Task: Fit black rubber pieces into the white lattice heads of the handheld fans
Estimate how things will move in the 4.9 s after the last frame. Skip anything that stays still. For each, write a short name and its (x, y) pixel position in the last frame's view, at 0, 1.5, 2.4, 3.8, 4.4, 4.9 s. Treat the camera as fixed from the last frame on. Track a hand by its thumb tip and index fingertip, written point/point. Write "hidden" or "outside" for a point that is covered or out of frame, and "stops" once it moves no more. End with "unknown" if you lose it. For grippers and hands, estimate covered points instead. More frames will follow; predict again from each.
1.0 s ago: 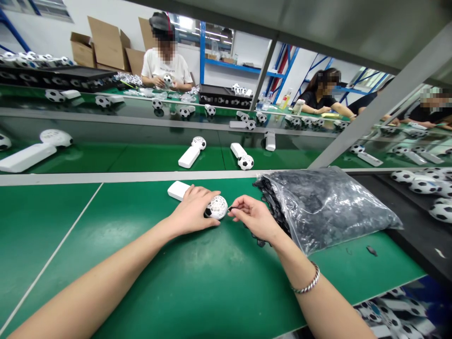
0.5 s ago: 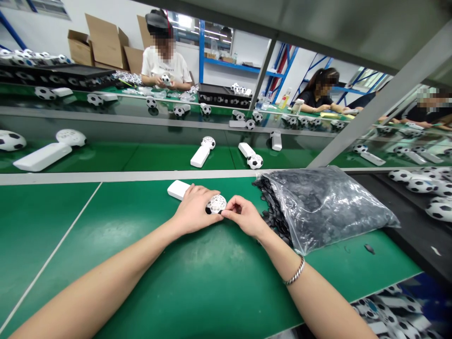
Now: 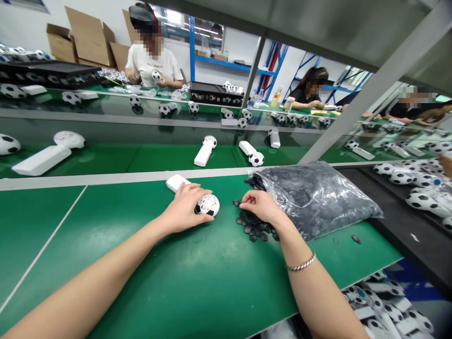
white soccer-ball handheld fan: (196, 196) (203, 195) (204, 192) (215, 196) (199, 143) (275, 151)
white soccer-ball handheld fan: (51, 154) (51, 154) (51, 154) (51, 154) (51, 154) (190, 157)
small black rubber piece: (237, 203) (213, 215) (207, 212) hidden hidden hidden
small black rubber piece: hidden hidden (233, 203) (211, 208) hidden hidden
left hand: (211, 219)/(212, 195) (214, 220)/(218, 206) (212, 219)/(216, 199) (213, 212)/(214, 198) (200, 149)/(195, 142) (184, 172)/(184, 161)
right hand: (240, 203)/(242, 202) (215, 215)/(216, 215) (233, 204)/(232, 200) (215, 208)/(213, 208) (256, 223)/(249, 214) (246, 212)/(242, 213)

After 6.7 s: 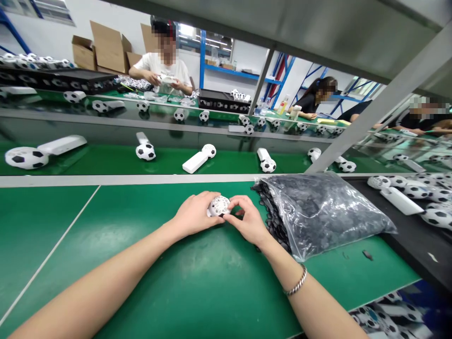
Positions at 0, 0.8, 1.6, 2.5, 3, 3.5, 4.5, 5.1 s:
white soccer-ball handheld fan: (213, 207) (206, 206) (206, 202) (207, 201) (209, 202) (219, 201) (221, 200) (223, 202)
small black rubber piece: (222, 216) (212, 217) hidden hidden hidden hidden hidden hidden
small black rubber piece: hidden (242, 215) (218, 220) (220, 219) (217, 220) hidden hidden hidden
small black rubber piece: hidden hidden hidden hidden hidden (236, 225) (222, 221) (221, 222)
left hand: (223, 219)/(222, 197) (203, 211)/(224, 199) (221, 227)/(222, 198) (223, 226)/(222, 199) (221, 228)/(223, 201) (218, 227)/(229, 205) (222, 228)/(229, 204) (223, 229)/(229, 205)
right hand: (225, 216)/(228, 211) (241, 217)/(239, 217) (222, 219)/(222, 206) (222, 218)/(223, 204) (236, 214)/(236, 209) (236, 225)/(235, 223) (221, 222)/(227, 213) (242, 207)/(245, 210)

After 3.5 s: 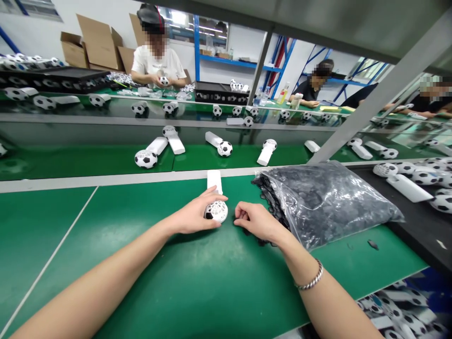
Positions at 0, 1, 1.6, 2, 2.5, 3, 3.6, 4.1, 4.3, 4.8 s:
white soccer-ball handheld fan: (216, 198) (218, 197) (220, 198) (224, 199) (225, 205) (225, 204) (226, 202) (175, 148) (203, 152) (203, 152)
small black rubber piece: (237, 220) (221, 218) (220, 219) hidden hidden hidden hidden hidden hidden hidden
small black rubber piece: hidden hidden hidden (245, 210) (232, 210) (218, 221) (219, 216) hidden hidden hidden
left hand: (218, 224)/(228, 200) (221, 224)/(228, 200) (223, 225)/(228, 201) (214, 221)/(225, 198) (207, 221)/(223, 201) (217, 228)/(224, 201) (219, 219)/(224, 204) (187, 161)/(177, 148) (132, 172)/(116, 155) (34, 242)/(42, 213)
right hand: (236, 221)/(235, 218) (221, 219)/(226, 209) (241, 202)/(245, 205) (246, 213)/(245, 210) (234, 210)/(229, 206) (223, 218)/(220, 219) (220, 214)/(223, 216) (259, 238)/(247, 228) unknown

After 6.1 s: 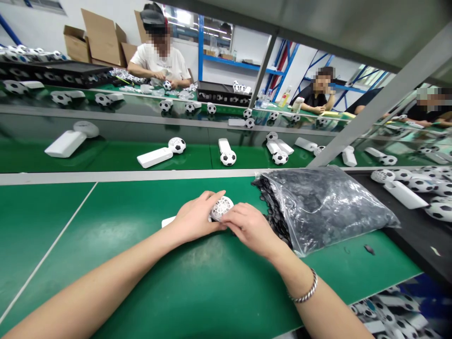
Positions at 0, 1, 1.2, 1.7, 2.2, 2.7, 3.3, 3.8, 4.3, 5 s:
white soccer-ball handheld fan: (209, 213) (207, 215) (206, 215) (206, 215) (211, 210) (207, 210) (207, 201) stops
white soccer-ball handheld fan: (72, 139) (72, 139) (72, 139) (72, 139) (72, 139) (72, 139) (72, 139) (72, 139) (72, 139) (204, 140)
small black rubber piece: hidden hidden (228, 208) (223, 216) (222, 215) (217, 218) hidden hidden hidden hidden
small black rubber piece: hidden hidden hidden hidden hidden (236, 231) (233, 210) (220, 216) (220, 214) (212, 218)
left hand: (227, 225)/(227, 192) (223, 218)/(219, 194) (221, 217)/(218, 194) (225, 219)/(220, 194) (226, 218)/(222, 196) (212, 216)/(225, 196) (202, 205)/(226, 196) (223, 227)/(224, 196) (223, 222)/(227, 200) (204, 154)/(198, 141)
right hand: (226, 222)/(221, 224) (224, 215)/(218, 213) (228, 211)/(222, 208) (225, 214)/(224, 215) (223, 214)/(232, 212) (235, 233)/(237, 230) (234, 211)/(230, 203) (224, 218)/(217, 216) (225, 213)/(224, 199) (257, 213)/(254, 211)

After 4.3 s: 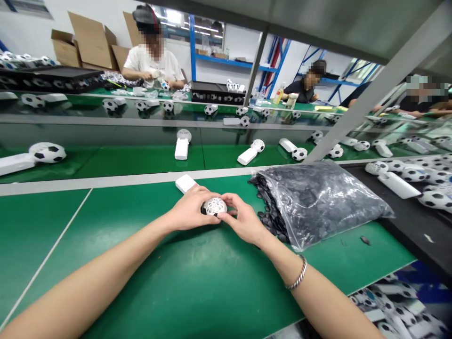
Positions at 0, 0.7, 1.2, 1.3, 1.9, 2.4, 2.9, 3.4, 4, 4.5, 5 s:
white soccer-ball handheld fan: (203, 198) (202, 201) (202, 201) (202, 201) (213, 204) (213, 202) (215, 199) (224, 205) (224, 206) (225, 207) (208, 157)
white soccer-ball handheld fan: (183, 144) (198, 142) (135, 198) (128, 203) (121, 206) stops
small black rubber piece: hidden (246, 209) (238, 211) (230, 213) (220, 221) (219, 222) (215, 218) hidden hidden hidden hidden
small black rubber piece: hidden hidden hidden hidden hidden hidden (247, 206) (243, 203) (222, 219) (222, 219) hidden
left hand: (220, 222)/(224, 200) (200, 155)/(193, 142) (120, 217)/(121, 190) (120, 224)/(121, 194) (219, 234)/(223, 214) (220, 226)/(224, 210) (219, 224)/(220, 200) (218, 225)/(223, 203) (222, 223)/(225, 205) (220, 224)/(224, 207) (215, 172)/(206, 151)
right hand: (221, 213)/(221, 200) (254, 211)/(251, 210) (241, 212)/(236, 212) (235, 216)/(227, 212) (223, 218)/(217, 220) (218, 224)/(222, 215) (246, 209)/(245, 205) (243, 206)/(245, 205) (223, 218)/(224, 220) (223, 219)/(225, 220) (276, 198)/(278, 193)

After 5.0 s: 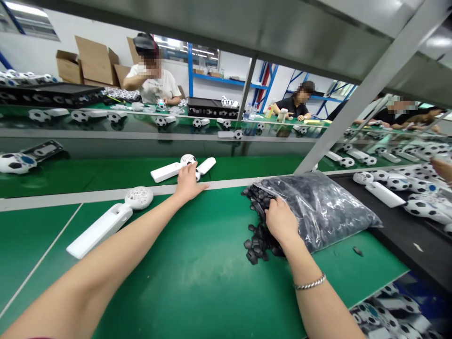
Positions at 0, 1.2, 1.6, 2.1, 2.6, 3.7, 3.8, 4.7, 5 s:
white soccer-ball handheld fan: (201, 169) (220, 172) stops
white soccer-ball handheld fan: (112, 220) (195, 225) (196, 229) (195, 227) (195, 228) (191, 217) (191, 214) (192, 212) (195, 214)
small black rubber piece: hidden (239, 215) (239, 216) (213, 231) (214, 230) (203, 227) (201, 225) (200, 223) (199, 228)
small black rubber piece: hidden hidden hidden hidden hidden (238, 206) (232, 211) (214, 225) (213, 229)
left hand: (208, 183)/(200, 163) (215, 230)/(209, 202) (214, 236)/(212, 207) (219, 237)/(215, 207) (219, 232)/(217, 213) (192, 221)/(213, 208) (192, 219)/(212, 206) (215, 227)/(211, 211) (214, 237)/(213, 211)
right hand: (268, 208)/(270, 204) (240, 215)/(240, 214) (239, 216)/(238, 213) (216, 233)/(212, 233) (217, 229)/(215, 210) (237, 210)/(236, 206) (232, 213)/(231, 210) (213, 224)/(216, 211) (244, 206)/(246, 204)

